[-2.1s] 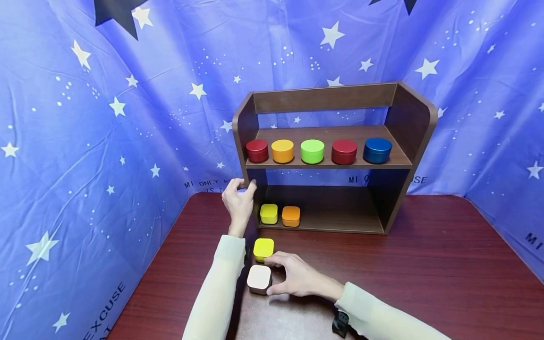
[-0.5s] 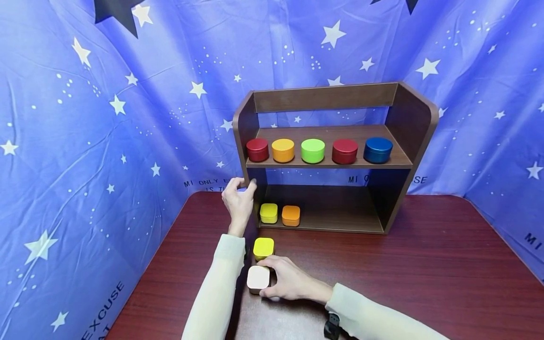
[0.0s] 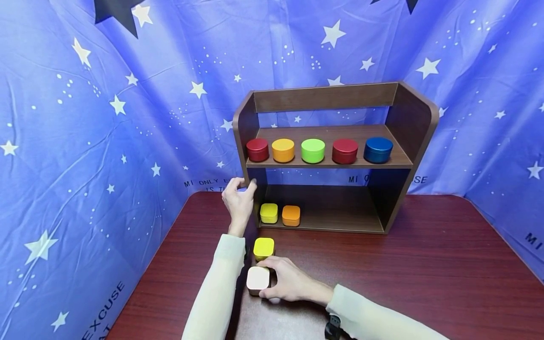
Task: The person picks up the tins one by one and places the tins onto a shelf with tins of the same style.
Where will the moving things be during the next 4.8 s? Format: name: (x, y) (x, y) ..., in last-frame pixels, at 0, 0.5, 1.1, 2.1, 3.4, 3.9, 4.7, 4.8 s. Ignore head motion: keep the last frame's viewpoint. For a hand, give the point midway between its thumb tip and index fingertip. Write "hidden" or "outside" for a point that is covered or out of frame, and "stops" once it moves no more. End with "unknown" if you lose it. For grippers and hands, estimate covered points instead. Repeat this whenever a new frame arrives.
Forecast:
bronze square tin: (258, 280) (261, 277) (276, 270) (299, 251) (319, 222) (320, 218) stops
right hand: (261, 285) (264, 281) (278, 273) (303, 255) (323, 223) (324, 219) stops

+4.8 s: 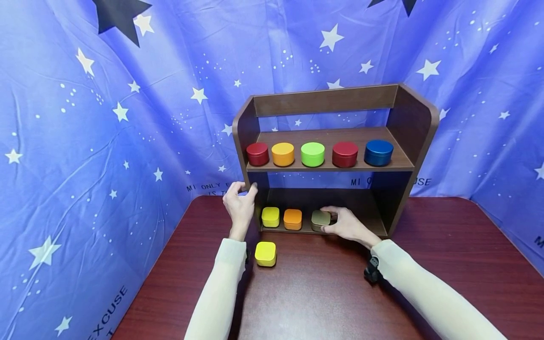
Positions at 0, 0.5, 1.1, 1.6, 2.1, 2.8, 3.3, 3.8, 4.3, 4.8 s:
right hand: (325, 221) (325, 221) (328, 219) (329, 218) (314, 227) (294, 238) (287, 244) (282, 248) (278, 253) (275, 255)

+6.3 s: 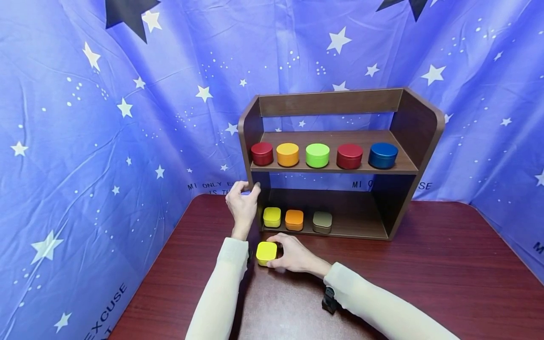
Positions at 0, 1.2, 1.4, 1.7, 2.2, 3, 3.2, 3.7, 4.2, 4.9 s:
yellow square tin: (266, 253) (275, 251) (279, 250) (286, 248) (301, 244) (322, 240) (327, 238) (339, 235) (349, 230) (353, 226)
right hand: (271, 255) (279, 254) (284, 252) (291, 250) (306, 246) (327, 241) (331, 239) (344, 236) (353, 231) (357, 227)

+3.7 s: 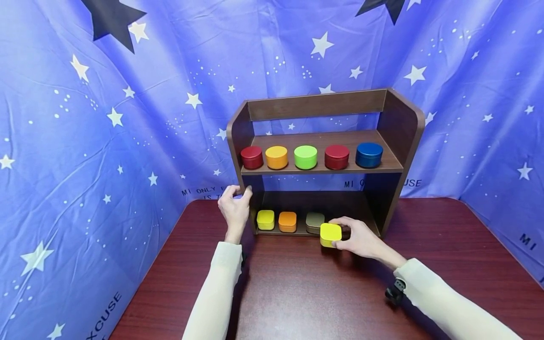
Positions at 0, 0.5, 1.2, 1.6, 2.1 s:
yellow square tin: (331, 235) (340, 229) (344, 225) stops
right hand: (336, 235) (345, 230) (350, 226) stops

